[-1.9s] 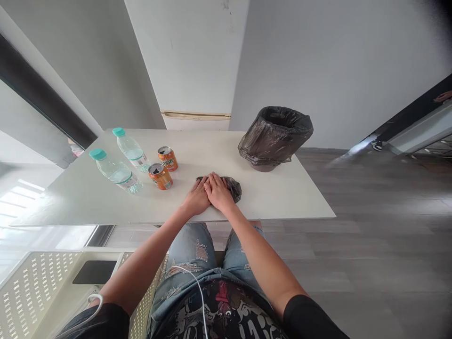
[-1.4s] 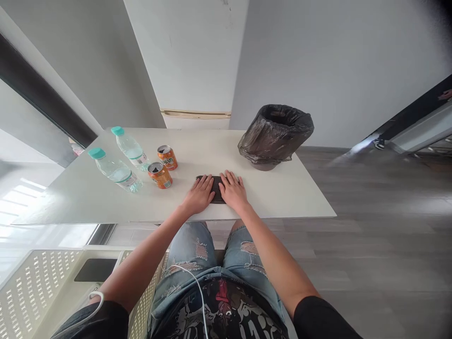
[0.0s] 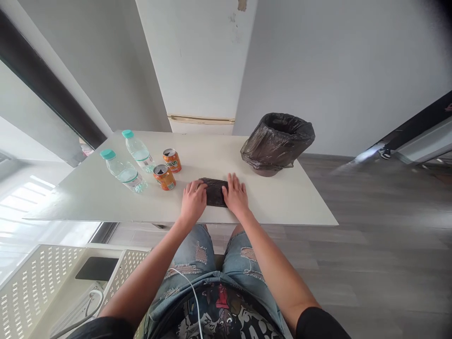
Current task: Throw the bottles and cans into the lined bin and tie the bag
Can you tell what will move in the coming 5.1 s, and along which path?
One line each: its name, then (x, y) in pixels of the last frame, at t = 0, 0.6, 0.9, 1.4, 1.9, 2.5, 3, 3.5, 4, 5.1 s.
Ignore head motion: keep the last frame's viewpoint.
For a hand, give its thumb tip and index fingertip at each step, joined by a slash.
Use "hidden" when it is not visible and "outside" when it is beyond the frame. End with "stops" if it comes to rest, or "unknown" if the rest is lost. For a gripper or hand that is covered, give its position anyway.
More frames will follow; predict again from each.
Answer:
spare black plastic bag: (215, 192) (226, 213) (227, 216) (223, 200) stops
left hand: (207, 192)/(210, 184) (213, 225)/(219, 218) (212, 221)/(219, 220) (213, 201)/(213, 190) (219, 204)/(220, 193) (227, 201)/(226, 188) (226, 202)/(226, 189) (226, 202)/(227, 189) (226, 202)/(226, 189) (218, 195)/(219, 182)
right hand: (224, 187)/(228, 176) (249, 222)/(230, 208) (244, 220)/(228, 214) (234, 199)/(236, 187) (227, 204)/(223, 192) (229, 204)/(225, 190) stops

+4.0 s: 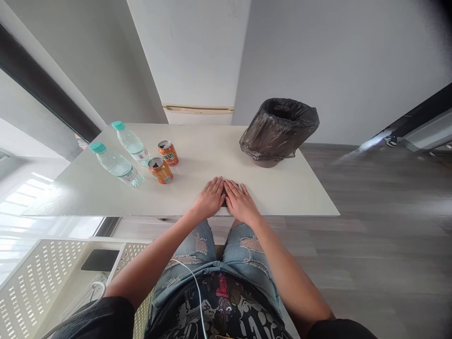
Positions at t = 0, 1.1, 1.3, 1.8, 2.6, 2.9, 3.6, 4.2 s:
spare black plastic bag: (224, 197) (221, 194) (222, 195) (223, 192) (295, 191) (299, 192) (303, 191) (305, 195)
left hand: (224, 195)/(224, 182) (216, 187)/(217, 174) (198, 178)/(205, 173) (198, 177)/(202, 180) (205, 179)/(206, 181) (206, 179)/(207, 182) (212, 182)/(213, 185) (212, 182)/(213, 186)
right hand: (227, 197)/(223, 183) (227, 197)/(224, 181) (239, 190)/(236, 175) (211, 209)/(208, 202) (304, 181)/(306, 177) (310, 181)/(313, 172) (300, 189)/(297, 179) (309, 171)/(313, 151)

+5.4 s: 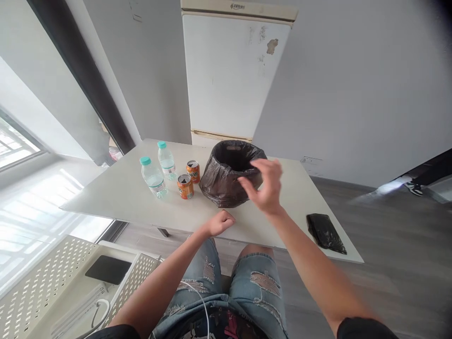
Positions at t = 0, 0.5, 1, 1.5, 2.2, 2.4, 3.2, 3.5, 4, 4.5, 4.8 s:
clear bottle with teal cap: (153, 178) (153, 178) (153, 178) (175, 171) (232, 155) (235, 160) (225, 163) (221, 164) (221, 164) hidden hidden
clear bottle with teal cap: (167, 161) (167, 161) (167, 161) (167, 161) (167, 161) (167, 161) (167, 161) (167, 161) (173, 109) (227, 160) (226, 162)
left hand: (234, 223)/(223, 222) (233, 223)/(224, 221) (231, 219)/(223, 223) (155, 158)/(148, 151) (223, 138)/(229, 128) (238, 157)/(242, 154) (235, 149)/(231, 153) (175, 141)/(169, 134) (172, 113)/(159, 92) (219, 147)/(224, 140) (191, 176)/(182, 165)
right hand: (248, 176)/(251, 168) (265, 199)/(265, 204) stops

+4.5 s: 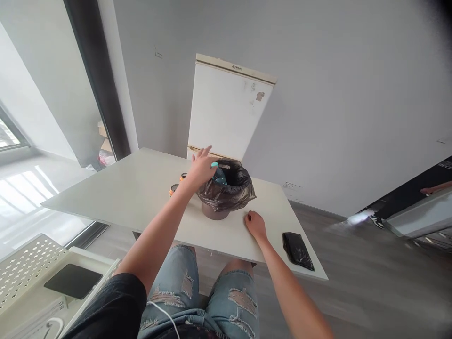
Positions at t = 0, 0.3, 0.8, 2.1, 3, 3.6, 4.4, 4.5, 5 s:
black bin liner bag: (227, 186) (227, 186) (227, 186) (227, 186) (231, 174) (233, 167) (234, 170) (234, 168) (240, 167)
orange soda can: (174, 191) (179, 197) (200, 161) hidden hidden hidden hidden hidden hidden
orange soda can: (183, 178) (183, 178) hidden (225, 178) (224, 183) hidden hidden hidden hidden
left hand: (213, 164)/(218, 159) (185, 186)/(178, 176) (205, 162)/(194, 152) (230, 174)/(226, 167) (195, 161)/(190, 163) (179, 147)/(172, 145) (208, 155)/(214, 154) (205, 150)/(211, 152) (231, 152)/(234, 162)
right hand: (249, 216)/(249, 221) (248, 217)/(249, 221) (249, 216)/(249, 221) (249, 217)/(249, 221) (256, 176)/(252, 184) (275, 168)/(280, 176) (264, 172)/(262, 175) (271, 170)/(267, 173) (245, 157)/(246, 159)

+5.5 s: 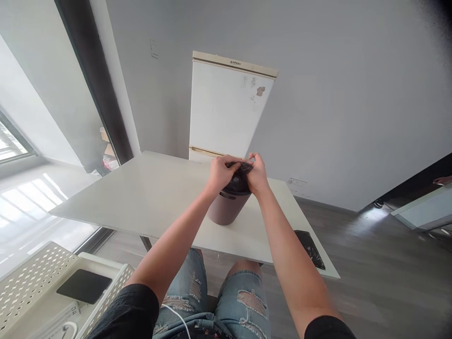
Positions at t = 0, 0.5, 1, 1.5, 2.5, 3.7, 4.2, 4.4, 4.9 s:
spare black plastic bag: (310, 250) (310, 250) (310, 250) (310, 250) (310, 250) (310, 250) (310, 250) (310, 250) (320, 250)
black bin liner bag: (237, 179) (237, 174) (236, 178) (235, 179) (232, 178) hidden hidden hidden (286, 218)
left hand: (239, 164)/(245, 163) (238, 158)/(237, 157) (237, 162)/(240, 160) (241, 162)/(232, 173) (227, 159)/(228, 154) (195, 205)/(193, 200) stops
right hand: (238, 164)/(250, 159) (243, 164)/(254, 166) (238, 171)/(245, 170) (246, 168)/(241, 170) (236, 178)/(240, 176) unknown

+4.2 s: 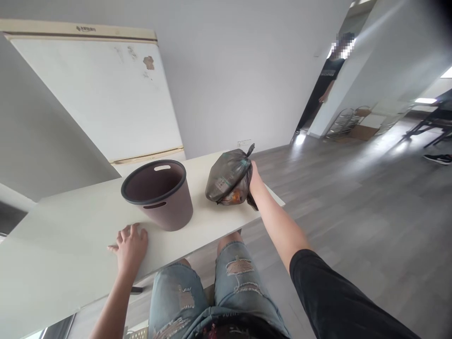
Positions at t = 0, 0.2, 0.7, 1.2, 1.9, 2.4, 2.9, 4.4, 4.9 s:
spare black plastic bag: (252, 201) (252, 201) (261, 200) (241, 222) (190, 253) (175, 291) (158, 296) (161, 306) (167, 338)
left hand: (142, 230)/(139, 225) (142, 230)/(140, 226) (142, 230)/(139, 226) (138, 234)/(141, 230) (169, 253)/(172, 249) (133, 261)/(136, 264) (79, 289)/(66, 300) (121, 327)/(125, 299) (83, 328)/(106, 338)

